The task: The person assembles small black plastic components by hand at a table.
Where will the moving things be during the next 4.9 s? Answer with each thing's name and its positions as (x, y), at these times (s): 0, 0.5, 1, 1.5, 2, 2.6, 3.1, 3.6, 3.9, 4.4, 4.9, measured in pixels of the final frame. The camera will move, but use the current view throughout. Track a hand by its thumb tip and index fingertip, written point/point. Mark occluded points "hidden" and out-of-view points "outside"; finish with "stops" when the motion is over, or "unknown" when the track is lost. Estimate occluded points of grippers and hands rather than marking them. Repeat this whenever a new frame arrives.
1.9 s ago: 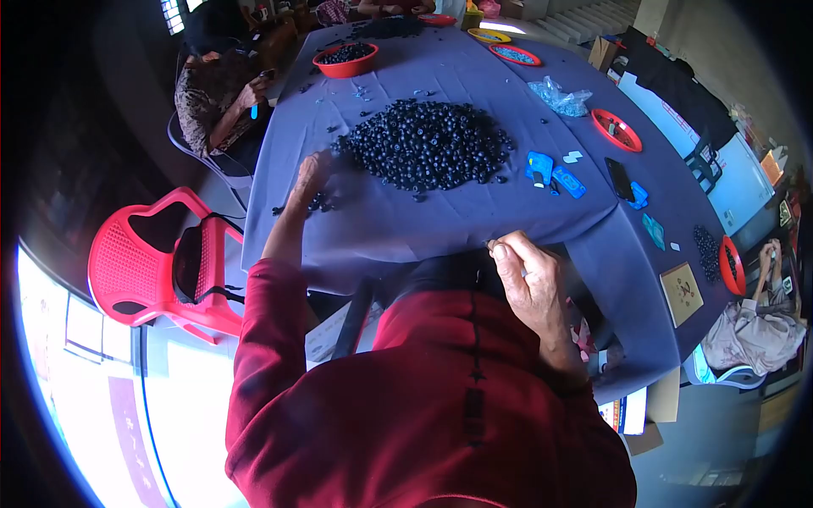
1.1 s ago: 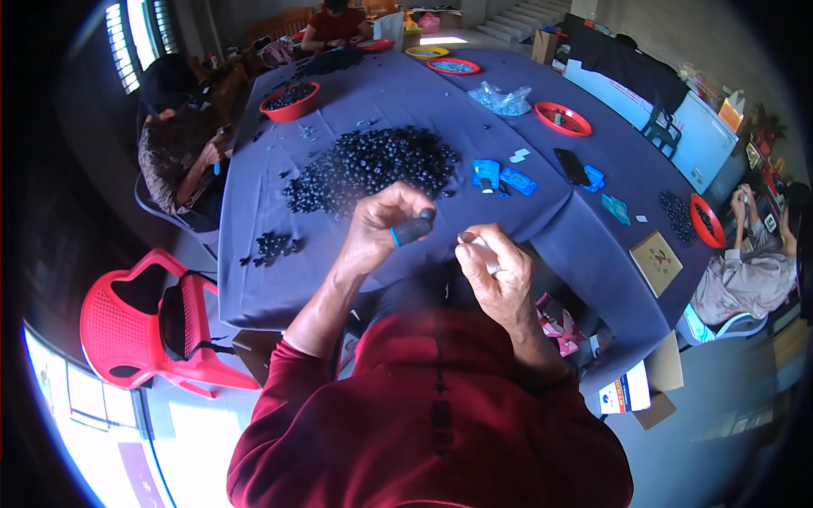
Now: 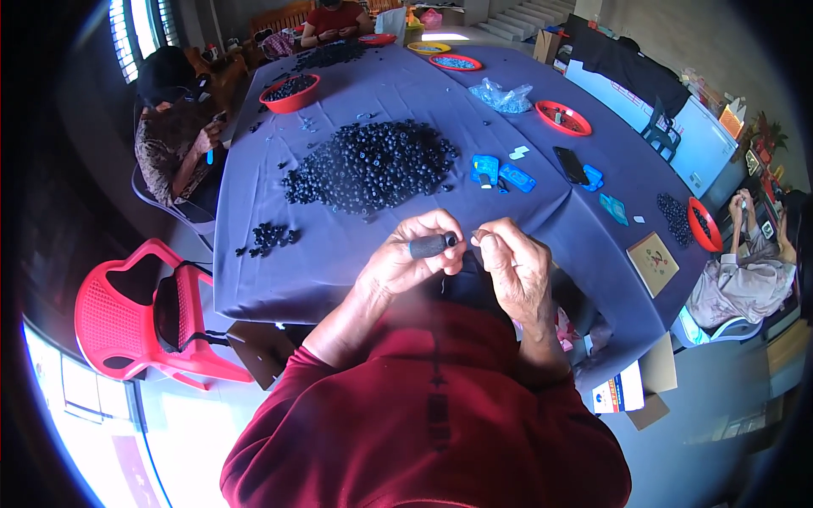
small craft knife with white and teal handle: (479, 241) (487, 229) (476, 225) (524, 189) (520, 176) (529, 194) (511, 206) (474, 205) (469, 224) (471, 221) (469, 232)
small black plastic component: hidden hidden hidden hidden hidden hidden hidden (385, 181) (429, 211) (431, 199) (447, 221)
left hand: (437, 242)/(452, 238) (449, 234)/(451, 220) (439, 248)/(453, 221) (391, 267)/(398, 262) (395, 271)/(399, 266) (287, 194)/(288, 188) (287, 189)/(283, 187) (377, 175)/(385, 172) (423, 212)/(435, 197) (422, 201)/(432, 194) (433, 224)/(456, 218)
right hand: (483, 237)/(479, 236) (478, 232)/(477, 217) (454, 232)/(469, 227) (515, 191)/(522, 192) (517, 181)/(521, 177) (521, 186)/(525, 192) (504, 198)/(501, 207) (475, 200)/(463, 205) (467, 221)/(457, 227) (473, 221)/(462, 218) (473, 229)/(464, 238)

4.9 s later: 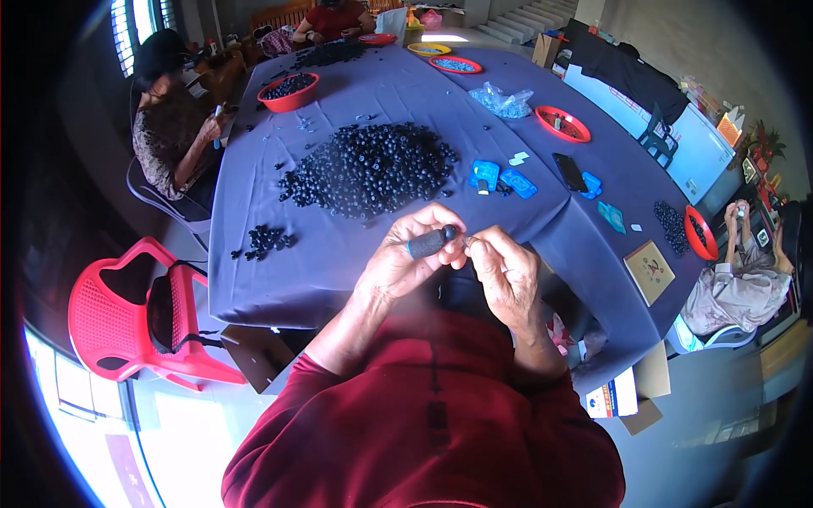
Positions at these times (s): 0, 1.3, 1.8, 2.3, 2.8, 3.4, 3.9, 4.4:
small craft knife with white and teal handle: (473, 244) (473, 239) (468, 244) (457, 255) (459, 253) (478, 254) (466, 249) (464, 247)
left hand: (437, 236)/(459, 228) (449, 247)/(454, 237) (449, 251)/(453, 244) (435, 237)/(453, 238) (431, 238)/(447, 240) (441, 248)/(456, 240) (434, 243)/(452, 242) (440, 246)/(448, 242)
right hand: (477, 242)/(467, 249) (473, 238)/(475, 250) (466, 246)/(475, 257) (458, 256)/(465, 263) (461, 253)/(463, 259) (456, 256)/(470, 253) (466, 253)/(467, 255) (466, 251)/(467, 254)

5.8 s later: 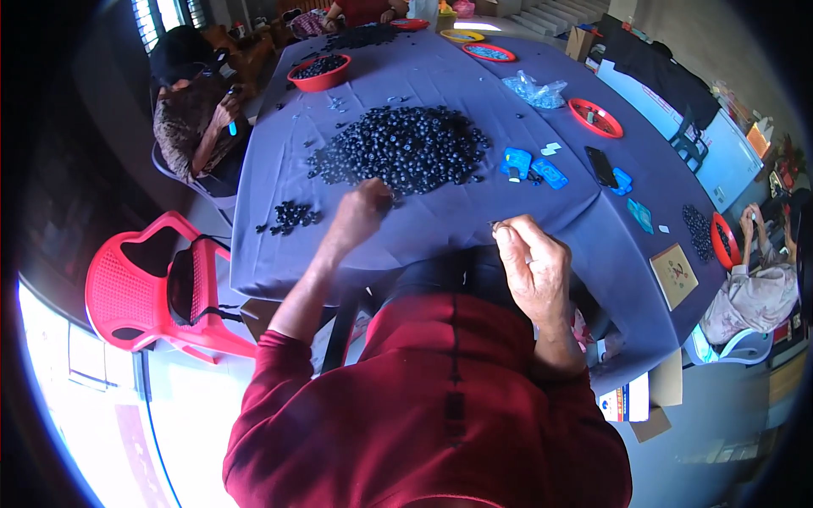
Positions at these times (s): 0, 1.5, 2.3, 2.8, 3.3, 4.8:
small craft knife with white and teal handle: (498, 227) (478, 231) (492, 220) (492, 222) (491, 220) (488, 233)
left hand: (386, 205)/(386, 195) (396, 205)/(394, 195) (457, 209)/(477, 209) (457, 220)/(481, 216) (465, 219)/(479, 217) (462, 220)/(480, 225)
right hand: (504, 229)/(504, 233) (483, 231)/(485, 234) (495, 223)/(497, 234) (494, 225)/(493, 236) (494, 222)/(493, 233) (490, 237)/(500, 247)

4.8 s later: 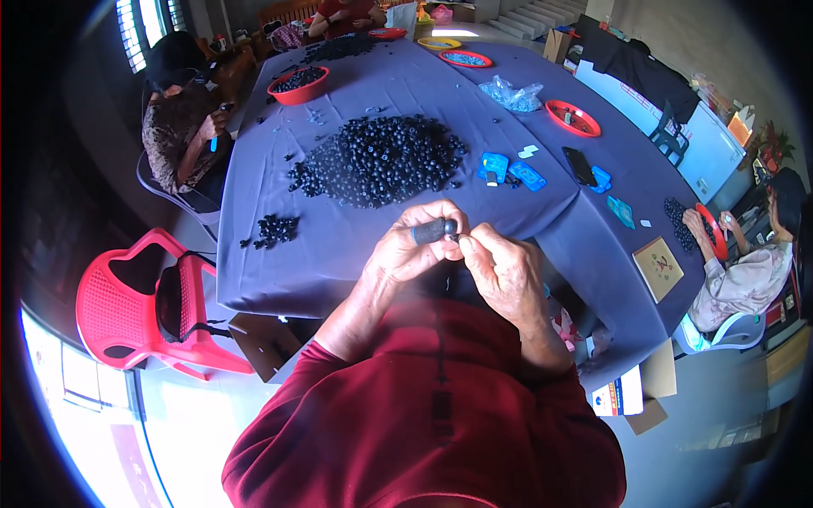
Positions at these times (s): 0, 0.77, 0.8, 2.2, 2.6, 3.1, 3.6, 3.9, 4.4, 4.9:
small craft knife with white and teal handle: (464, 237) (467, 231) (467, 231) (463, 234) (465, 230) (458, 229) (455, 229) (449, 232) (443, 234) (447, 226)
left hand: (437, 226)/(456, 230) (443, 226)/(456, 227) (443, 226)/(456, 227) (443, 225)/(457, 223) (432, 224)/(453, 226) (328, 225)/(330, 218) (299, 219)/(296, 213) (283, 186)/(282, 187) (292, 186)/(291, 185) (296, 170)/(298, 170)
right hand: (466, 241)/(476, 250) (470, 235)/(478, 247) (470, 235)/(477, 247) (466, 238)/(469, 246) (472, 232)/(471, 242) (463, 230)/(467, 235) (457, 231)/(463, 236) (452, 233)/(458, 238) (448, 236)/(455, 242) (450, 229)/(454, 233)

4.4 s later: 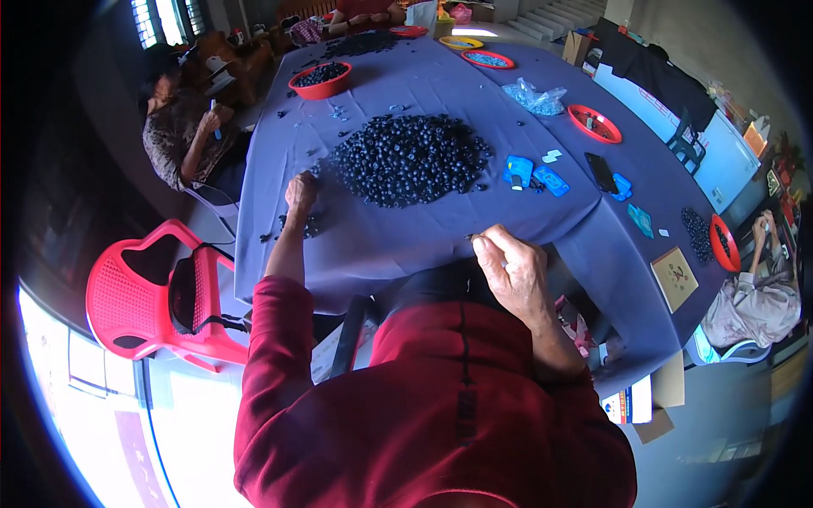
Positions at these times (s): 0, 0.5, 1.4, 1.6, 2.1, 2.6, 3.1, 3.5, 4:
small craft knife with white and teal handle: (475, 237) (479, 230) (518, 249) (521, 250) (522, 235) (527, 234) (520, 237) stops
left hand: (313, 180)/(313, 179) (319, 164)/(322, 164) (475, 232)/(502, 223) (487, 229)/(507, 225) (486, 226)/(500, 228) (496, 230)/(510, 228) (488, 233)/(508, 234) stops
right hand: (480, 240)/(486, 246) (482, 233)/(486, 237) (496, 244)/(500, 228) (500, 241)/(507, 226) (523, 238)/(520, 234) (533, 233)/(529, 235) (524, 239)/(524, 248) (521, 239)/(525, 247) (518, 240)/(517, 248)

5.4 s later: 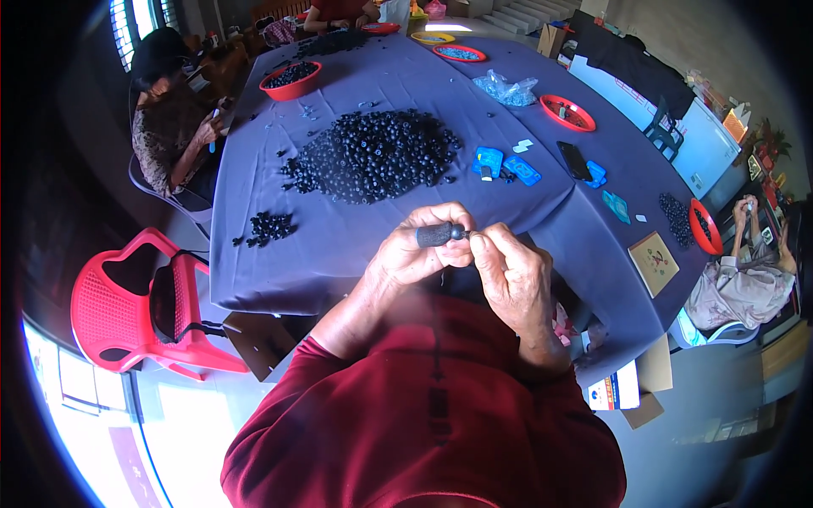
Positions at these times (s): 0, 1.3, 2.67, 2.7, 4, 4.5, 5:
small craft knife with white and teal handle: (474, 234) (472, 239) (490, 244) (489, 244) (466, 242) (475, 234) (478, 248)
left hand: (445, 227)/(466, 228) (449, 225)/(468, 234) (449, 241)/(461, 241) (446, 239)/(461, 241) (445, 223)/(463, 232) (433, 230)/(455, 240) (433, 236)/(451, 243)
right hand: (478, 236)/(480, 246) (475, 238)/(483, 248) (470, 243)/(480, 235) (472, 243)/(481, 235) (469, 247)/(479, 251) (476, 240)/(481, 242) (459, 251)/(471, 240)

